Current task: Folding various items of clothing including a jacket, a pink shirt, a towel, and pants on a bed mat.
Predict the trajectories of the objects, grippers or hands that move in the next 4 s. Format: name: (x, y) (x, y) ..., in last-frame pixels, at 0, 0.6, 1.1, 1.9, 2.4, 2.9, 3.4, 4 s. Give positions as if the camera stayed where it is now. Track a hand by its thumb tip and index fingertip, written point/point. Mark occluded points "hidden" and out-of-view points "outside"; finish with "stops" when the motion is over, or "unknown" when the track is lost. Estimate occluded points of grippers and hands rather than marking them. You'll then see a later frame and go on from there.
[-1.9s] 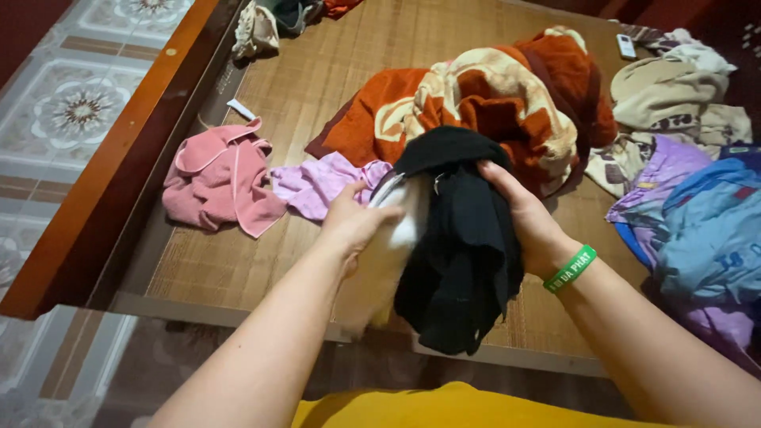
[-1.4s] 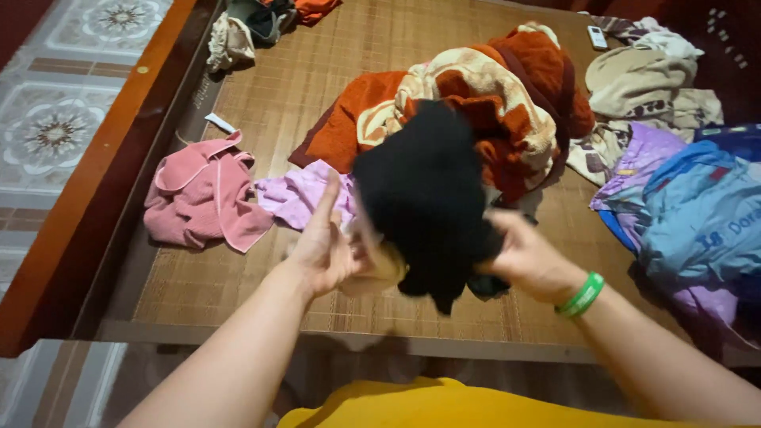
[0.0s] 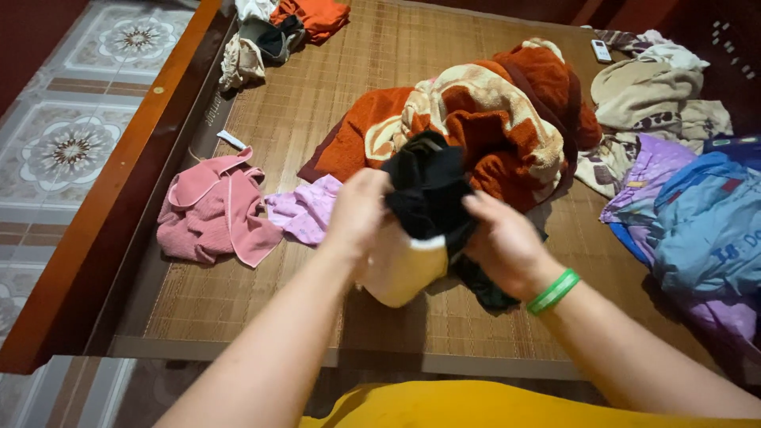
black jacket with white sleeves: (419, 214) (456, 247) (454, 227) (425, 302) (416, 251) (396, 281) (413, 268) (402, 270)
left hand: (384, 177)/(391, 188) (417, 225)/(397, 185) (403, 168)/(413, 188) (447, 225)/(424, 220) (420, 171)/(438, 193) (421, 210)/(399, 190) (395, 182)/(404, 200) (384, 181)/(393, 193)
right hand: (469, 198)/(446, 189) (540, 161)/(522, 164) (524, 165)/(532, 148) (439, 235)/(449, 223) (477, 223)/(475, 198) (428, 253)/(433, 236) (474, 211)/(473, 200) (450, 272)/(443, 242)

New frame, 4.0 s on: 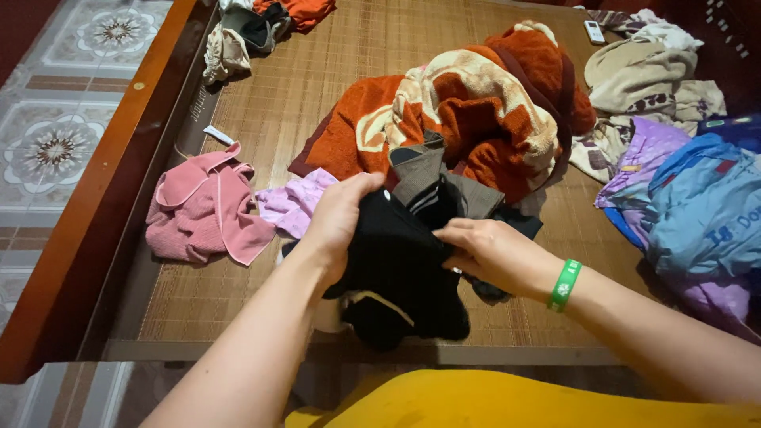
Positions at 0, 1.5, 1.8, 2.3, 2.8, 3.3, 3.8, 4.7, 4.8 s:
black jacket with white sleeves: (398, 267) (425, 298) (423, 291) (421, 294) (427, 274) (435, 285) (463, 233) (404, 293) (404, 287)
left hand: (377, 178)/(386, 190) (444, 222)/(422, 243) (449, 238)/(439, 244) (463, 232)/(461, 234) (427, 246)/(414, 257) (467, 228)/(457, 235) (396, 293)/(392, 276) (455, 227)/(459, 204) (431, 236)/(434, 187)
right hand: (447, 268)/(438, 238) (454, 255)/(448, 235) (472, 235)/(455, 227) (463, 201)/(463, 216) (513, 182)/(494, 196) (468, 201)/(455, 214) (555, 142)/(530, 144) (450, 245)/(445, 221) (465, 211)/(454, 199)

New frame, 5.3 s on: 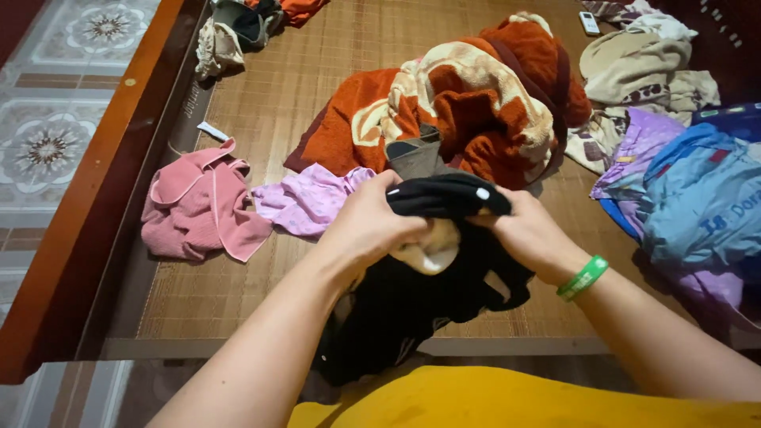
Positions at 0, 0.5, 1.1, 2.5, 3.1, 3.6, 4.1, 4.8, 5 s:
black jacket with white sleeves: (422, 273) (434, 272) (435, 273) (435, 272) (434, 270) (432, 266) (430, 266) (408, 256) (404, 262)
left hand: (416, 220)/(413, 201) (423, 232)/(417, 191) (411, 235)/(409, 202) (399, 234)/(405, 195) (403, 235)/(407, 199) (450, 241)/(454, 213) (421, 229)/(399, 158) (424, 198)/(430, 205) (407, 200)/(409, 216)
right hand: (468, 219)/(463, 222) (456, 236)/(459, 233) (458, 240)/(452, 233) (454, 245)/(431, 218) (454, 258)/(433, 223) (460, 226)/(457, 197) (476, 222)/(442, 207) (447, 218)/(449, 214) (502, 182)/(491, 186)

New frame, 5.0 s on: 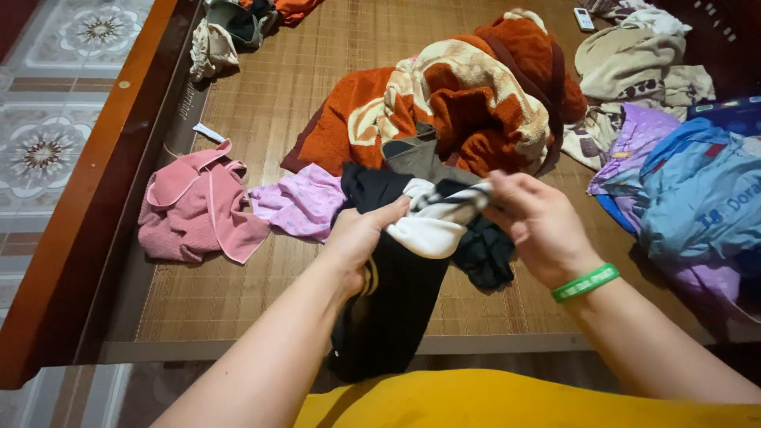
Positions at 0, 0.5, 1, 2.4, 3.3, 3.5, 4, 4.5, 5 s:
black jacket with white sleeves: (402, 262) (350, 272) (385, 259) (498, 243) (429, 264) (429, 270) (430, 276) (427, 275) (422, 265)
left hand: (403, 200)/(406, 216) (326, 228)/(314, 232) (402, 178)/(420, 194) (371, 246)/(380, 252) (398, 205)/(407, 187) (437, 237)/(420, 205) (426, 237)/(429, 199) (415, 220)/(411, 204) (399, 215)/(407, 195)
right hand: (499, 181)/(488, 185) (651, 192)/(647, 194) (491, 216)/(502, 174) (633, 151)/(613, 164) (447, 246)/(443, 226) (465, 224)/(465, 212) (454, 246)/(457, 217) (452, 259)/(431, 228) (445, 237)/(418, 209)

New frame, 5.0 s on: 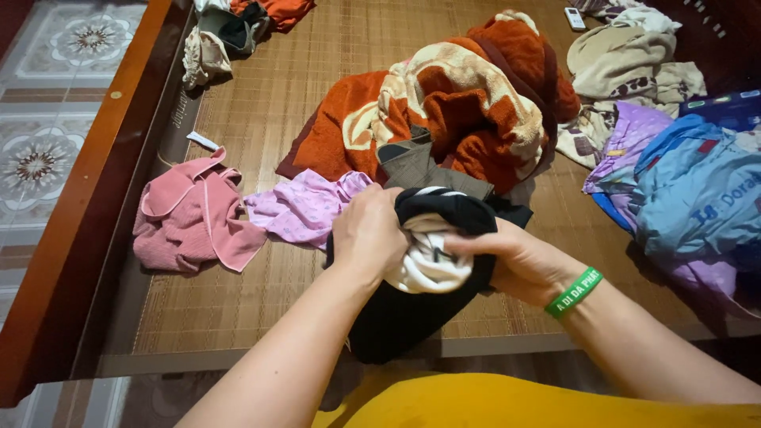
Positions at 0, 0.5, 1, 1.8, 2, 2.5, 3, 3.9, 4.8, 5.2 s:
black jacket with white sleeves: (422, 271) (428, 264) (437, 263) (430, 270) (440, 258) (400, 252) (374, 246) (436, 248) (419, 243) (409, 252)
left hand: (398, 221)/(405, 201) (396, 225)/(401, 200) (435, 229)/(427, 196) (437, 223)/(441, 205) (459, 206)/(479, 219) (423, 209)/(428, 211) (298, 206)/(315, 208) (400, 173)/(408, 158) (354, 179)/(333, 157) (344, 194)/(335, 174)
right hand: (444, 243)/(416, 215) (449, 240)/(424, 212) (454, 229)/(449, 212) (477, 170)/(443, 198) (480, 146)/(450, 176) (456, 194)/(462, 211) (687, 137)/(647, 135) (484, 169)/(473, 160) (517, 200)/(491, 169) (483, 237)/(481, 225)

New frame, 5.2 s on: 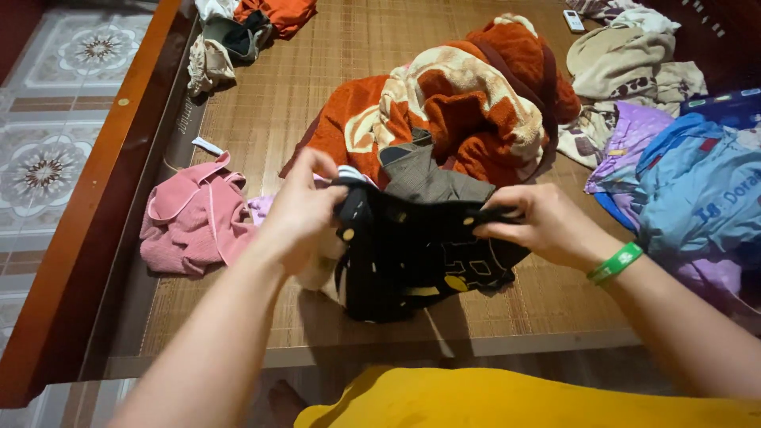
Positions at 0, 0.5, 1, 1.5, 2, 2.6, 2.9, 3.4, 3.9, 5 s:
black jacket with white sleeves: (410, 250) (411, 267) (402, 271) (399, 279) (398, 290) (409, 287) (417, 295) (414, 296) (409, 280) (408, 285)
left hand: (344, 193)/(335, 172) (353, 218)/(377, 223) (408, 224)/(397, 214) (405, 211)/(391, 197) (417, 212)/(399, 204) (432, 219)/(412, 214) (443, 226)/(422, 218) (427, 224)/(410, 230) (417, 206)/(397, 215) (440, 191)/(426, 197)
right hand: (484, 233)/(482, 221) (467, 241)/(467, 229) (439, 264)/(433, 251) (430, 261)/(419, 245) (432, 253)/(430, 243) (440, 259)/(453, 242) (441, 268)/(439, 244) (434, 268)/(443, 247) (442, 249)/(445, 232) (431, 283)/(422, 259)

